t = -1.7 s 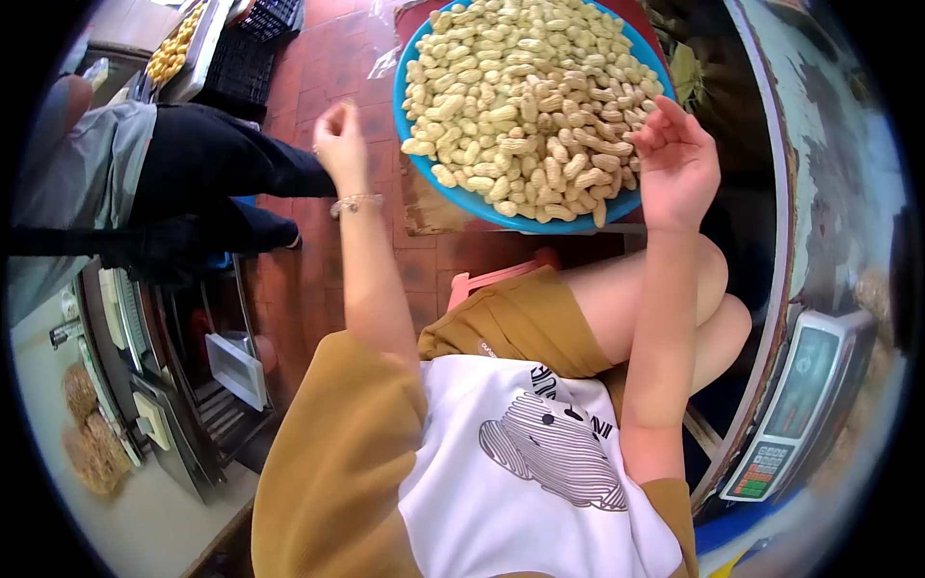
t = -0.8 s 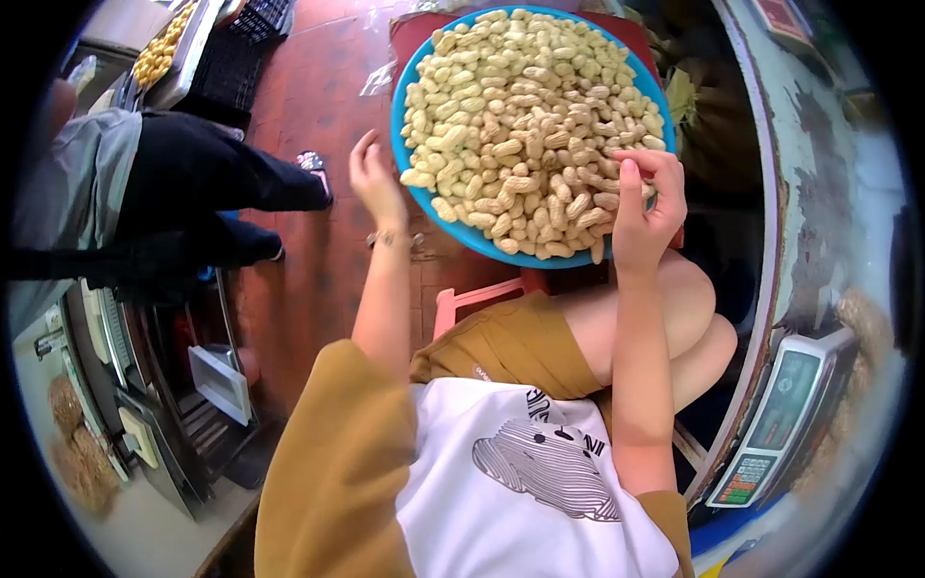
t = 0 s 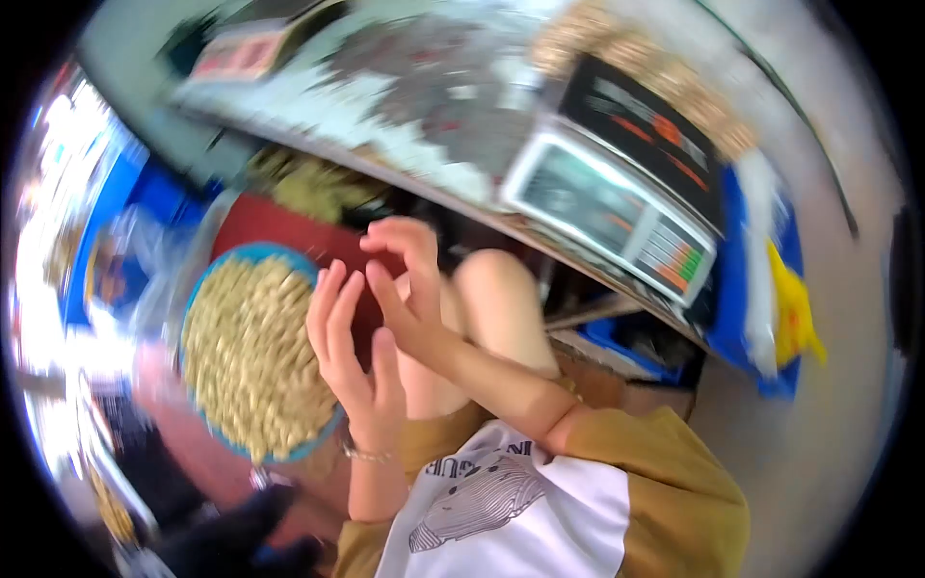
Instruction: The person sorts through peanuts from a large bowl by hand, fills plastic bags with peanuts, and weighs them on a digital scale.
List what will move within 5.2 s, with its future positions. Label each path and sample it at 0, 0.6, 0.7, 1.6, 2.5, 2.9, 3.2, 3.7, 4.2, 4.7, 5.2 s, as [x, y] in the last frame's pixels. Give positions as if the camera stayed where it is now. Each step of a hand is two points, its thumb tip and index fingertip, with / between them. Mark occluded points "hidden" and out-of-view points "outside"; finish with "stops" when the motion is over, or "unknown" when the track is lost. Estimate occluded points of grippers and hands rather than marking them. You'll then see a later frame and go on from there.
clear zip plastic bag: hidden hidden hidden [756, 337] [642, 383] [457, 355] [421, 322] [366, 289] [344, 314] [333, 309] [333, 318]
left hand: [381, 329]/[353, 281] [750, 372]/[772, 353] [760, 363]/[777, 351] [731, 379]/[746, 375] [620, 395]/[627, 390] [448, 406]/[407, 352] [434, 369]/[398, 333] [413, 367]/[403, 372] [374, 363]/[361, 367] [356, 364]/[341, 379] [349, 365]/[337, 375]
right hand: [376, 266]/[375, 244] [747, 383]/[756, 378] [751, 374]/[761, 369] [751, 358]/[755, 356] [608, 466]/[610, 469] [542, 364]/[539, 361] [505, 354]/[537, 317] [413, 370]/[404, 351] [376, 360]/[366, 349] [367, 363]/[372, 353] [355, 366]/[355, 360]

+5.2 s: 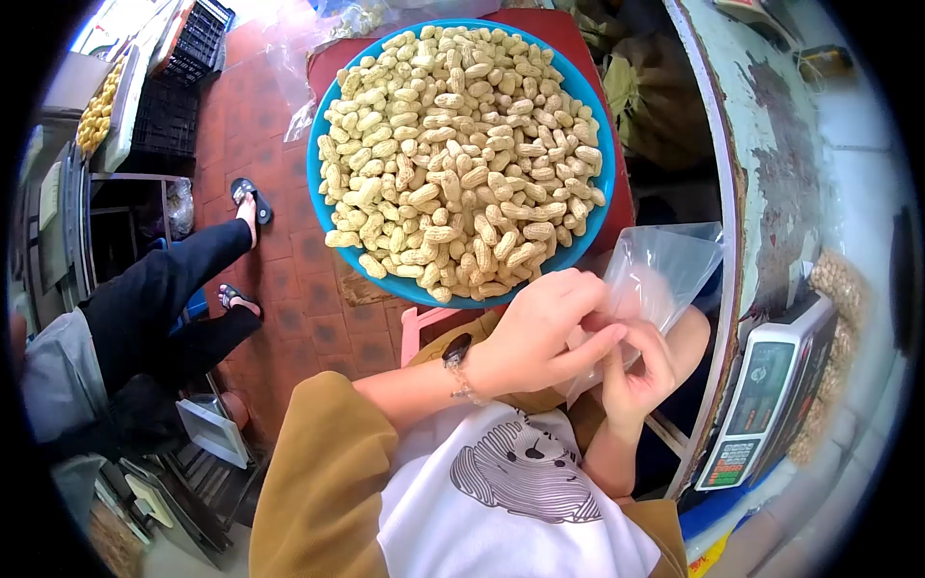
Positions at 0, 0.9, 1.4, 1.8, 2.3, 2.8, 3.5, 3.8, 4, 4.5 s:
clear zip plastic bag: [650, 282] [674, 337] [653, 383] [678, 403] [662, 413] [663, 390] [666, 350] [672, 373] [676, 373] [660, 373]
left hand: [616, 334]/[591, 323] [607, 368]/[619, 363] [599, 359]/[622, 353] [612, 354]/[620, 358] [644, 428]/[627, 425] [636, 418]/[630, 410] [632, 394]/[623, 389] [636, 394]/[623, 391] [642, 389]/[630, 382] [614, 322]/[601, 315]
right hand: [603, 329]/[612, 327] [617, 379]/[638, 348] [666, 385]/[701, 355] [640, 373]/[683, 349] [623, 423]/[643, 410] [632, 403]/[637, 407] [647, 379]/[659, 384] [604, 390]/[651, 376] [639, 389]/[670, 392] [664, 381]/[681, 377]

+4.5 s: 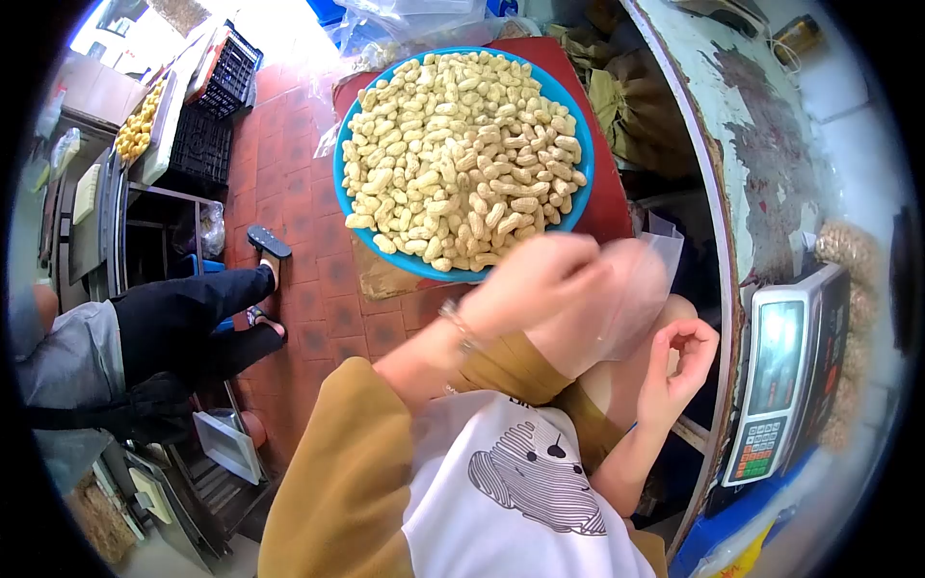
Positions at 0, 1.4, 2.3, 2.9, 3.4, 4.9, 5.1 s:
handful of peanuts in shells: hidden [518, 160] [514, 162] [539, 179] [434, 157] hidden hidden
left hand: [595, 267]/[584, 265] [513, 158]/[498, 141] [509, 176]/[510, 154] [527, 178]/[526, 162] [424, 153]/[431, 138] [513, 46]/[502, 48] [506, 38]/[495, 41]
right hand: [660, 333]/[678, 326] [524, 179]/[530, 161] [524, 178]/[530, 170] [547, 176]/[544, 171] [634, 158]/[629, 154] [588, 141]/[571, 144] [589, 137]/[577, 142]

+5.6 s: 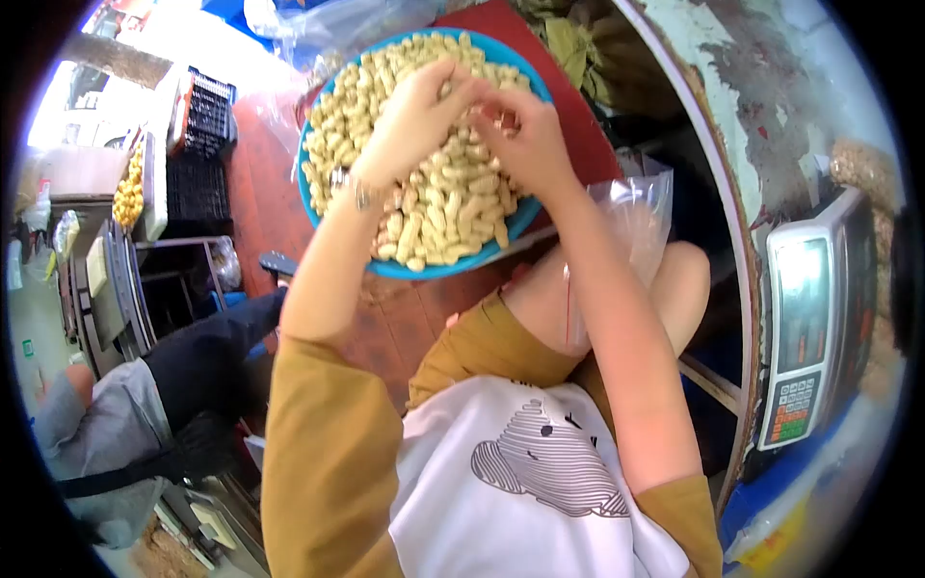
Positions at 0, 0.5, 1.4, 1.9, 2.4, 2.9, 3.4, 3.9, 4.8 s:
handful of peanuts in shells: hidden hidden hidden [469, 88] [310, 167] [319, 175] [328, 182] [336, 189] [380, 197]
left hand: [481, 83]/[471, 94] [497, 79]/[496, 78] [503, 94]/[488, 95] [475, 64]/[497, 56] [296, 159]/[305, 145] [314, 212]/[317, 207] [399, 217]/[386, 209] [320, 183]/[333, 177] [378, 171]/[394, 165]
right hand: [469, 122]/[476, 102] [506, 91]/[504, 86] [500, 99]/[504, 105] [550, 80]/[548, 79] [569, 111]/[559, 101] [547, 108]/[557, 105] [431, 215]/[407, 171] [440, 198]/[429, 181] [444, 155]/[439, 142]

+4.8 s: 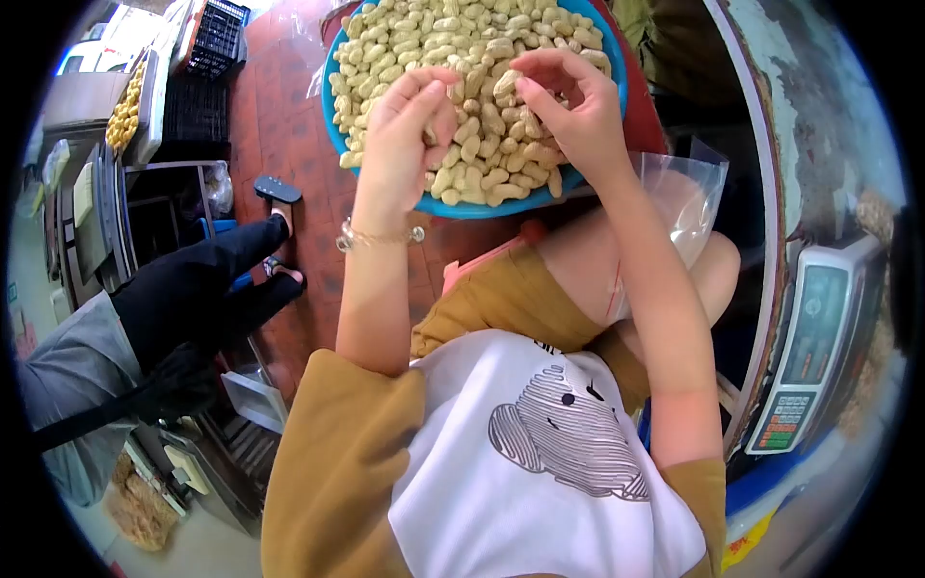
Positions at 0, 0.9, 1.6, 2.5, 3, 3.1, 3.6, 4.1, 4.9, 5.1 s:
handful of peanuts in shells: [434, 116] [484, 99] [363, 118] [358, 170] [359, 152] [374, 138] [486, 97] [487, 122] [507, 119] [425, 111]
left hand: [438, 85]/[457, 82] [479, 72]/[508, 95] [343, 90]/[374, 104] [328, 140]/[351, 155] [349, 122]/[358, 92] [370, 112]/[380, 84] [497, 97]/[495, 82] [493, 116]/[494, 118] [486, 107]/[503, 91] [396, 87]/[430, 64]
right hand: [518, 83]/[514, 69] [518, 92]/[520, 88] [557, 59]/[573, 44] [506, 103]/[518, 69] [521, 85]/[523, 67] [525, 82]/[522, 64] [520, 94]/[514, 81] [517, 119]/[513, 110] [566, 76]/[560, 77] [658, 65]/[655, 65]

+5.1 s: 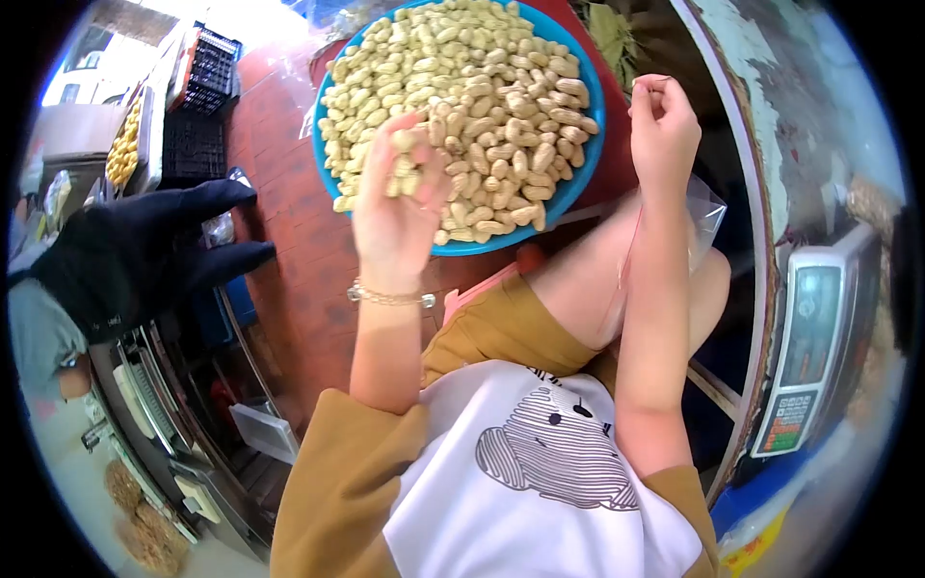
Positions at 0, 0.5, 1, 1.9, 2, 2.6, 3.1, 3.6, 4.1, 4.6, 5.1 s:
clear zip plastic bag: [688, 243] [688, 243] [688, 243] [681, 260] [668, 280] [708, 292] [712, 293] [717, 296] [706, 288] [675, 256] [675, 256]
handful of peanuts in shells: [406, 162] [369, 184] [510, 273] [606, 288] [600, 277] [714, 422] [705, 319] hidden hidden hidden hidden
left hand: [378, 140]/[408, 115] [339, 156]/[349, 152] [536, 224]/[526, 264] [631, 292]/[621, 292] [628, 283]/[615, 287] [752, 369]/[734, 400] [724, 288]/[729, 288] [742, 339]/[755, 307] [635, 351]/[657, 340] [420, 165]/[380, 126] [435, 156]/[404, 121]
right hand: [632, 88]/[629, 88] [612, 133]/[608, 112] [757, 219]/[763, 224] [649, 315]/[654, 322] [674, 322]/[676, 332] [693, 347]/[702, 344] [713, 351]/[708, 361] [732, 365]/[721, 373] [715, 342]/[715, 353] [515, 169]/[566, 117] [473, 138]/[497, 98]

